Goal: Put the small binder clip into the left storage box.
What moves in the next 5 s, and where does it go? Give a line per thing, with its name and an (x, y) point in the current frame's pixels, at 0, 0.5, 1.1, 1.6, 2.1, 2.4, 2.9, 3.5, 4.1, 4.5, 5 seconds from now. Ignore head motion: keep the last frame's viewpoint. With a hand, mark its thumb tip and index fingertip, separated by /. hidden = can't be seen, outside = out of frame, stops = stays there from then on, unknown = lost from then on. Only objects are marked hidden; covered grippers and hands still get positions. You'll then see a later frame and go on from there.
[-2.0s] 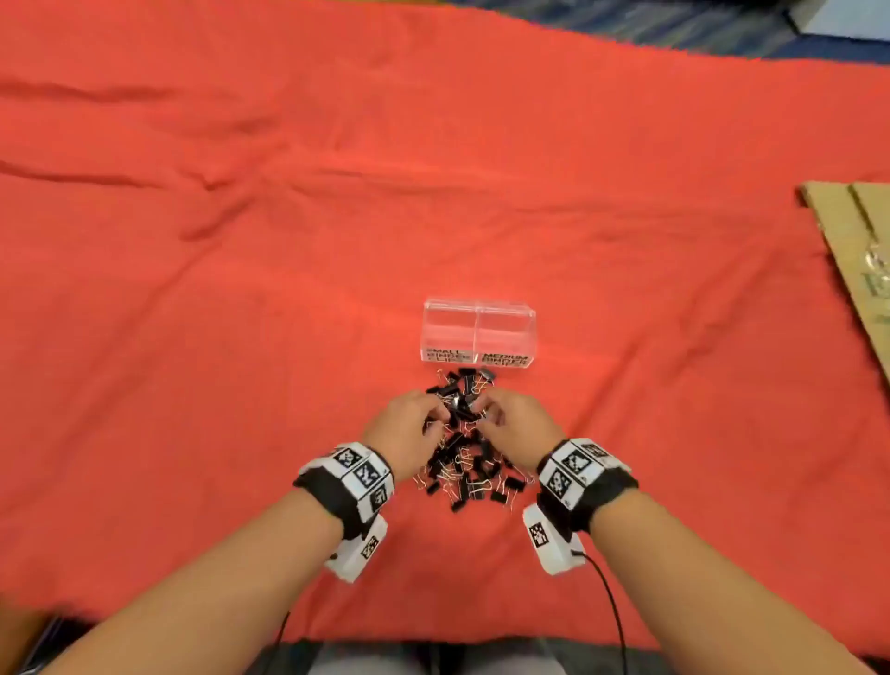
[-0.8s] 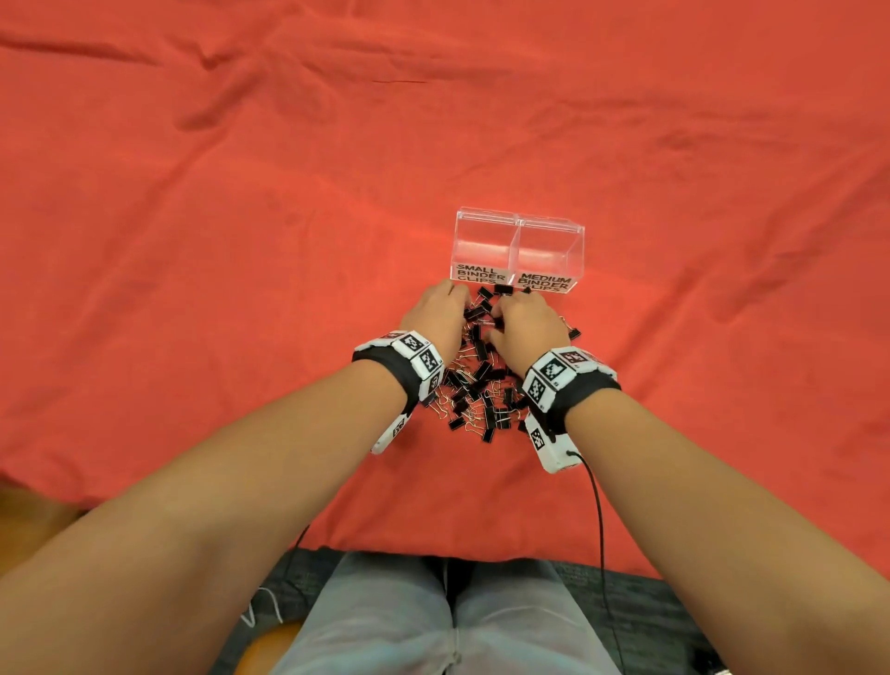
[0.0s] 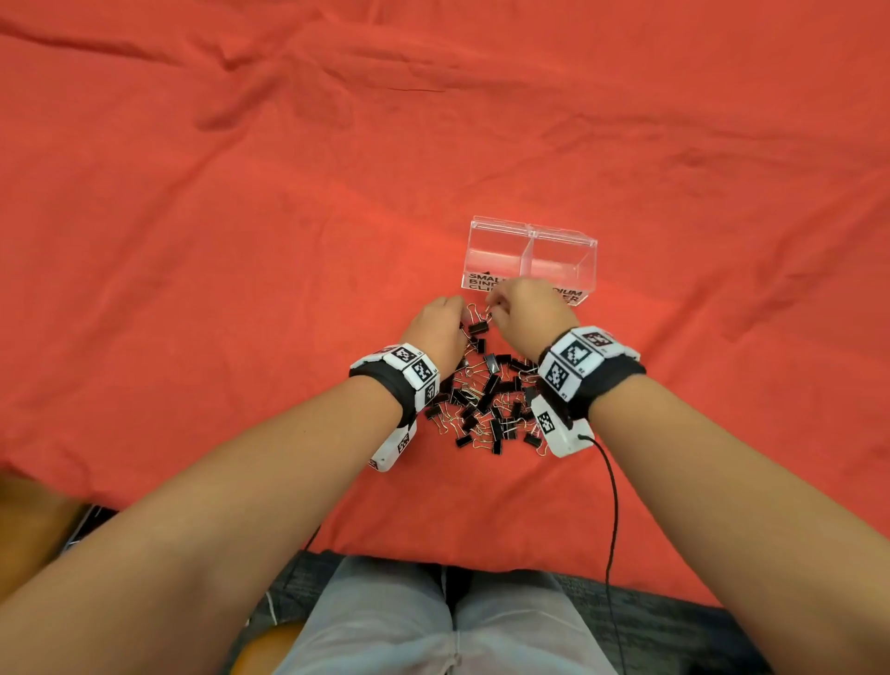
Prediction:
small black binder clip: hidden hidden hidden hidden hidden hidden (475, 355) (475, 350) (523, 242) hidden hidden
small black binder clip: hidden hidden hidden hidden hidden hidden (441, 354) (443, 351) (451, 326) (497, 247) (490, 251)
left hand: (454, 328)/(463, 318) (444, 334)/(453, 326) (499, 256)/(499, 255) (477, 313)/(480, 312) (480, 340)/(478, 331) (477, 337)/(481, 331) (422, 286)/(439, 289) (446, 358)/(447, 343) (455, 325)/(446, 323) (497, 245)/(491, 248) (537, 282)/(540, 275)
right hand: (499, 304)/(487, 303) (506, 336)/(508, 327) (536, 294)/(536, 298) (514, 250)/(514, 243) (512, 332)/(504, 310) (509, 337)/(509, 312) (509, 320)/(501, 303) (476, 356)/(473, 344) (521, 246)/(518, 239) (572, 273)/(561, 261) (574, 367)/(564, 348)

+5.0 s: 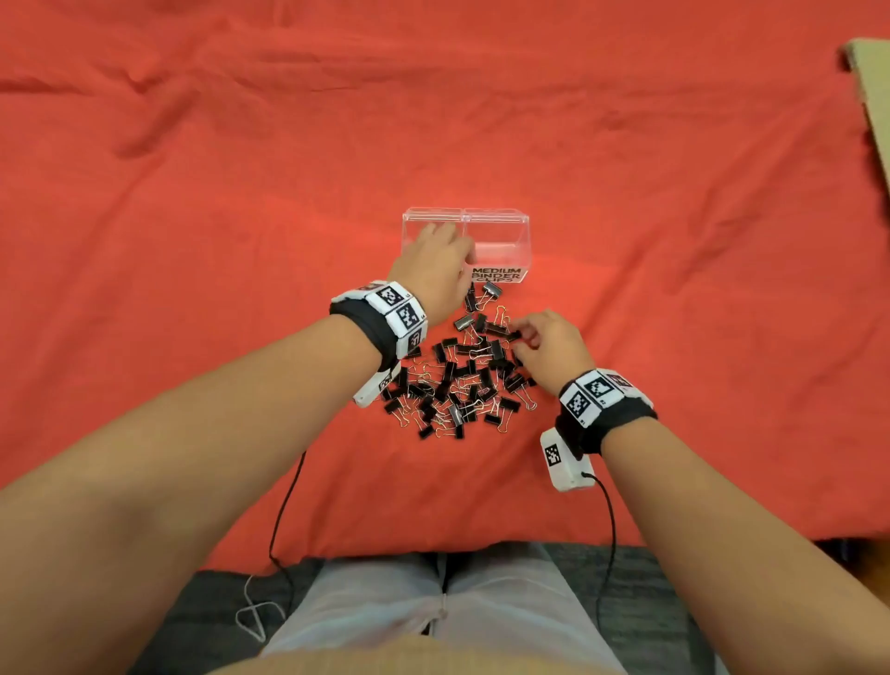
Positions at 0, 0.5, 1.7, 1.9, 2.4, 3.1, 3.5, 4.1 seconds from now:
left hand: (470, 265)/(473, 258) (451, 334)/(456, 306) (414, 338)/(428, 338) (442, 348)/(457, 337) (458, 366)/(453, 351) (459, 371)/(454, 354) (482, 360)/(474, 340) (475, 367)/(472, 346)
right hand: (522, 343)/(512, 326) (505, 341)/(514, 340) (496, 336)/(475, 334) (511, 326)/(489, 318) (499, 343)/(484, 345) (495, 360)/(487, 353) (513, 344)/(516, 344) (508, 326)/(515, 326)

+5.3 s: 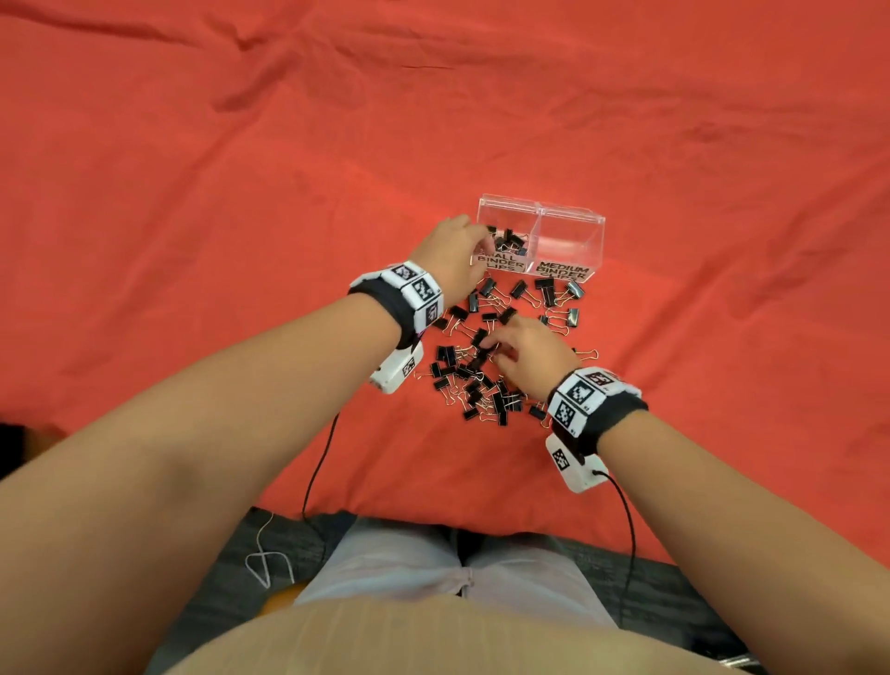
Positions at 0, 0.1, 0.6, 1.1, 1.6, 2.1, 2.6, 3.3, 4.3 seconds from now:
small black binder clip: hidden hidden hidden hidden (458, 364) (462, 367) (463, 354) (461, 235) hidden
left hand: (485, 260)/(491, 253) (460, 296)/(467, 294) (448, 350)/(449, 336) (442, 360)/(444, 345) (442, 360)/(447, 354) (460, 371)/(464, 356) (456, 354)/(460, 349) (463, 235)/(469, 225) (450, 345)/(449, 334)
right hand: (498, 352)/(481, 345) (509, 342)/(494, 336) (481, 358)/(483, 351) (475, 349)/(468, 345) (471, 380)/(469, 366) (521, 330)/(510, 332) (480, 360)/(496, 348) (528, 232)/(523, 213) (485, 309)/(497, 305)

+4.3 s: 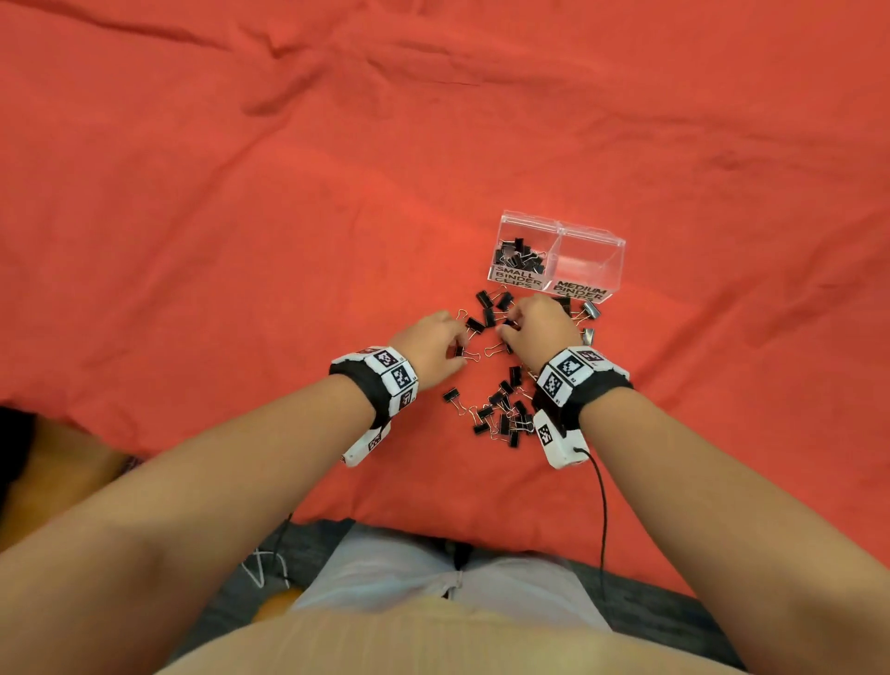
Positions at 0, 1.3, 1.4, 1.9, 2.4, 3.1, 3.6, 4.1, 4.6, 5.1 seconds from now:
small black binder clip: hidden hidden hidden hidden (526, 389) (564, 250) hidden hidden hidden hidden
small black binder clip: hidden hidden hidden hidden hidden (490, 342) (502, 238) hidden hidden hidden
left hand: (464, 359)/(463, 347) (468, 381)/(461, 364) (473, 362)/(465, 351) (505, 392)/(505, 373) (507, 387)/(494, 378) (498, 350)/(486, 354) (511, 243)/(511, 247) (507, 279)/(512, 257) (496, 438)/(500, 412) (486, 397)/(495, 379)
right hand: (500, 324)/(512, 321) (521, 387)/(526, 383) (529, 366)/(531, 368) (515, 388)/(511, 374) (519, 394)/(526, 381) (552, 257)/(548, 253) (552, 291)/(539, 289) (499, 389)/(496, 375) (550, 361)/(534, 370) (526, 421)/(529, 420)

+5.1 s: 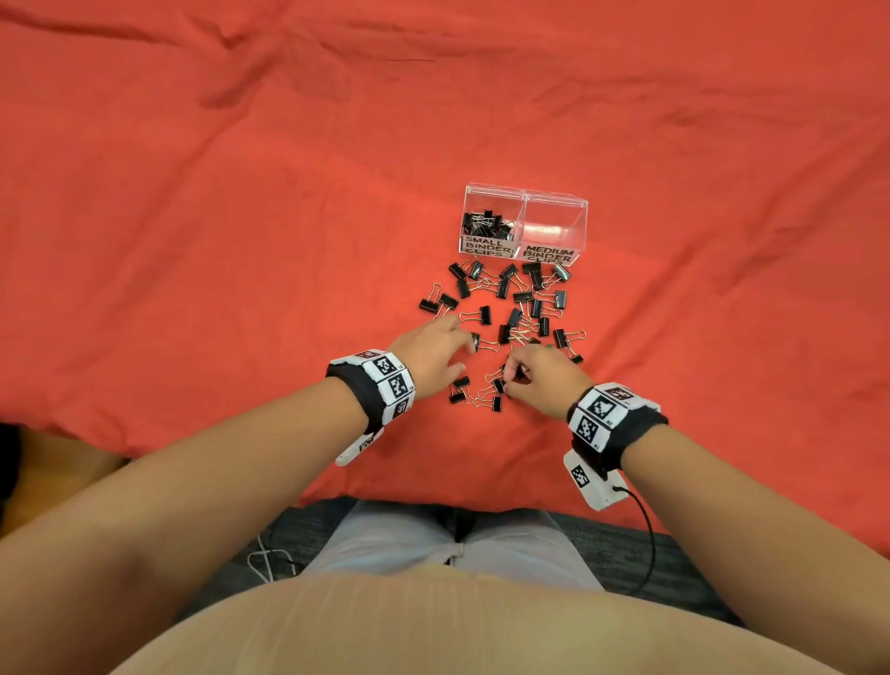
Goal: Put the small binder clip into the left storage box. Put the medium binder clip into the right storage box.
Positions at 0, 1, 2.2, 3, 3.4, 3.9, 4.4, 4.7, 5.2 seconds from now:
small black binder clip: hidden hidden hidden hidden hidden hidden (566, 344) (572, 252) (504, 214)
left hand: (466, 364)/(473, 347) (450, 374)/(467, 379) (484, 284)/(479, 278) (506, 335)/(512, 335) (499, 362)/(498, 347) (498, 343)/(513, 339) (503, 354)/(513, 341) (494, 351)/(511, 338) (488, 286)/(500, 281)
right hand: (507, 384)/(509, 382) (512, 376)/(522, 370) (504, 377)/(497, 366) (579, 333)/(573, 338) (532, 391)/(545, 384) (530, 392)/(531, 386) (564, 347)/(560, 352) (578, 250)/(570, 266) (512, 213)/(503, 212)

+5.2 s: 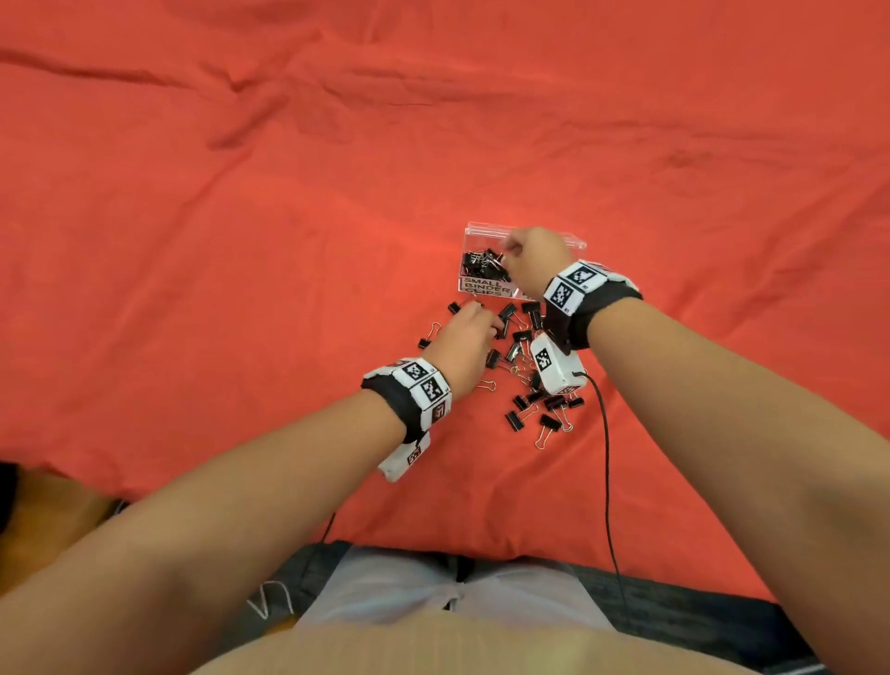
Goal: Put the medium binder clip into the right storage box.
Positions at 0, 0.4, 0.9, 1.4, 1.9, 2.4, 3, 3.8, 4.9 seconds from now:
small black binder clip: (498, 331) (499, 242) hidden hidden hidden hidden hidden hidden hidden
small black binder clip: hidden hidden hidden hidden (505, 371) (474, 313) (481, 271) hidden hidden
left hand: (486, 329)/(499, 323) (487, 232)/(499, 236) (524, 314)/(533, 305) (514, 403)/(519, 385) (497, 382)/(507, 362) (471, 316)/(484, 302) (478, 276)/(488, 259) (488, 379)/(481, 375) (491, 387)/(502, 368)
right hand: (510, 256)/(502, 253) (565, 307)/(551, 309) (571, 399)/(558, 392) (572, 403)/(581, 399) (581, 399)/(577, 387) (534, 352)/(529, 359) (520, 316)/(527, 320) (563, 358)/(558, 349) (603, 361)/(588, 349)

